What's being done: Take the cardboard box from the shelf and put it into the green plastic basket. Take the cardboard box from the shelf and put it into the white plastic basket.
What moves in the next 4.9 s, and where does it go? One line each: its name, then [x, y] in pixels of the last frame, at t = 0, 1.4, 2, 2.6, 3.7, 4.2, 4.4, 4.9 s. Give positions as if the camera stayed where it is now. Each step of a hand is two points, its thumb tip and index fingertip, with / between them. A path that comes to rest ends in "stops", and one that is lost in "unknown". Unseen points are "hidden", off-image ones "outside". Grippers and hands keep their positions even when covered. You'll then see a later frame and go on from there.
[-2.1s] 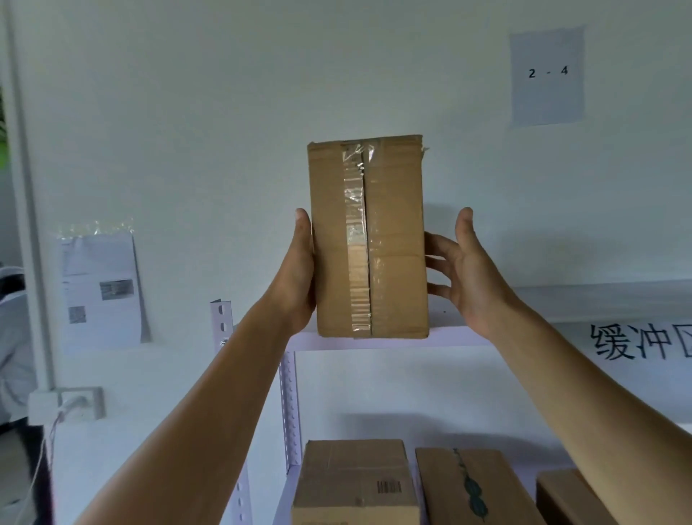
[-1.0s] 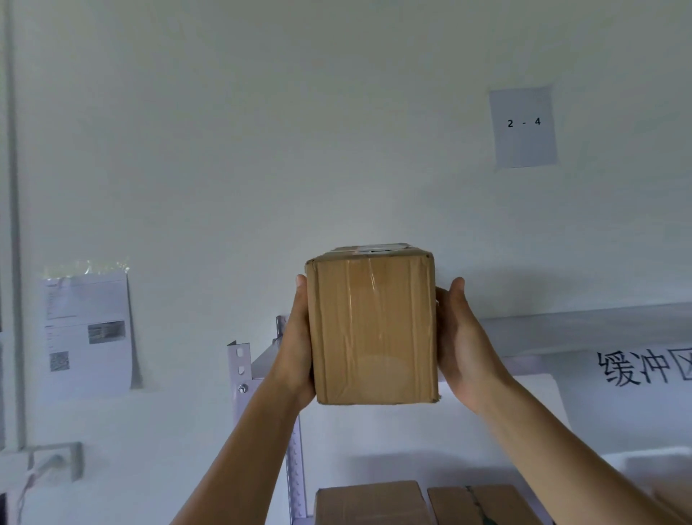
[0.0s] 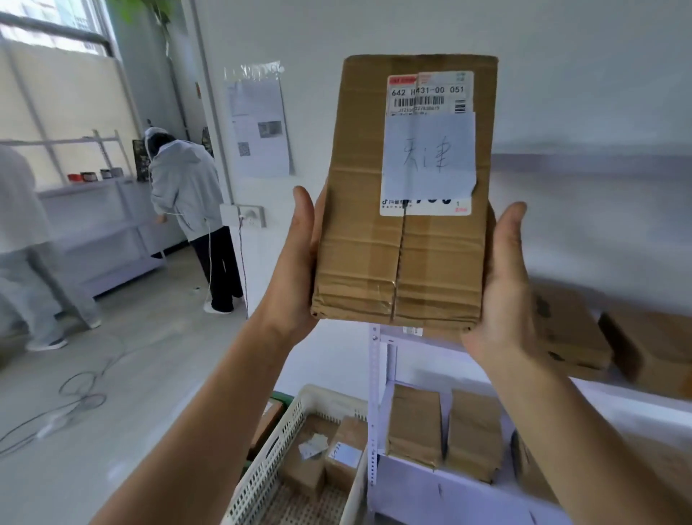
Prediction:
tall cardboard box with red-marked shipping label: [405, 189] [182, 380] [195, 437] [199, 474] [203, 448] [203, 448] [203, 448] hidden
left hand: [299, 196]/[352, 198] [155, 358]/[177, 373] [182, 416]/[193, 428] [197, 453]/[195, 465] [209, 423]/[214, 429] [242, 360]/[257, 366] [268, 351]/[286, 356] [359, 341]/[394, 344]
right hand: [508, 205]/[444, 193] [209, 365]/[197, 371] [213, 421]/[207, 439] [217, 465]/[212, 480] [230, 426]/[236, 435] [278, 386]/[286, 380] [307, 374]/[319, 364] [393, 374]/[424, 363]

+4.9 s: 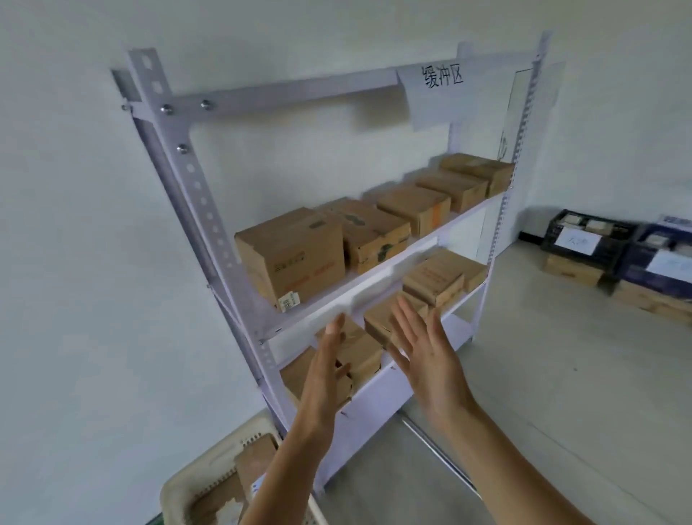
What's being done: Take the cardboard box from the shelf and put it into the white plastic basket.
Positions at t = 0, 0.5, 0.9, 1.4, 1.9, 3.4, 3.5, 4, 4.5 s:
narrow cardboard box with barcode and handwriting: [478, 171] [478, 171] [478, 171] [478, 171] [478, 171] [478, 144] [481, 142] [488, 171] [493, 155]
left hand: [333, 325]/[344, 306] [461, 229]/[465, 227] [504, 186]/[498, 197] [516, 150]/[503, 165] [479, 146]/[484, 155] [470, 135]/[466, 148] [469, 138]/[472, 147] [476, 151]/[483, 161] [493, 148]/[491, 147]
right hand: [423, 309]/[392, 293] [531, 225]/[500, 223] [564, 183]/[535, 187] [572, 145]/[543, 153] [521, 118]/[500, 131] [510, 124]/[486, 139] [512, 125]/[489, 138] [504, 145]/[487, 158] [517, 140]/[497, 145]

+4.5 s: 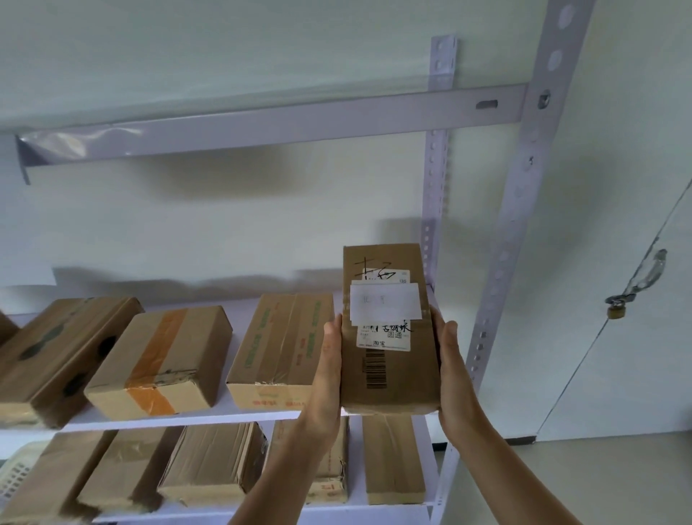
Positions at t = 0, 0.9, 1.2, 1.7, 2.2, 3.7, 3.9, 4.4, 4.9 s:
narrow cardboard box with barcode and handwriting: [387, 328] [165, 436] outside outside outside outside outside outside outside
left hand: [329, 325]/[365, 313] outside/[96, 438] outside outside outside outside outside outside outside
right hand: [446, 326]/[416, 308] [238, 450]/[198, 394] outside outside outside outside outside outside outside

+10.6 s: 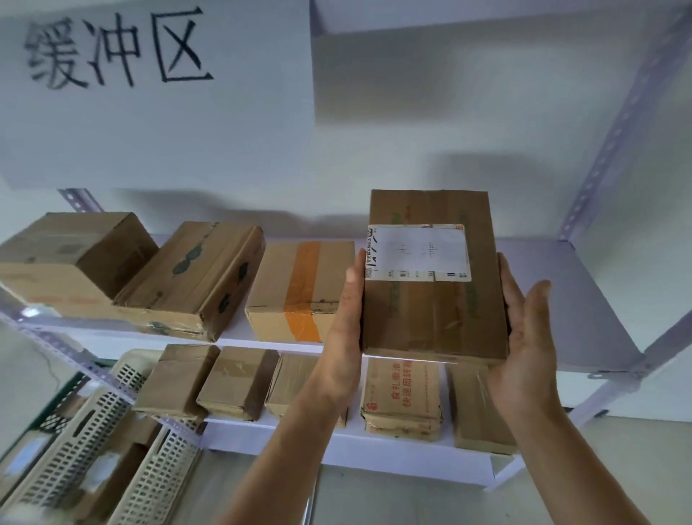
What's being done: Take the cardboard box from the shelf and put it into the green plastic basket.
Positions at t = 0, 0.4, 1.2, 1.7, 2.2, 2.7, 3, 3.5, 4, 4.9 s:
flat cardboard box with green print and white label: [432, 275] [316, 311] outside outside outside outside outside outside [17, 477] [52, 468]
left hand: [351, 273]/[384, 259] [198, 324]/[255, 288] outside outside outside outside outside outside outside [25, 457]/[35, 460]
right hand: [536, 284]/[488, 251] [409, 323]/[374, 277] outside outside outside outside outside outside [8, 468]/[32, 473] [40, 457]/[65, 464]

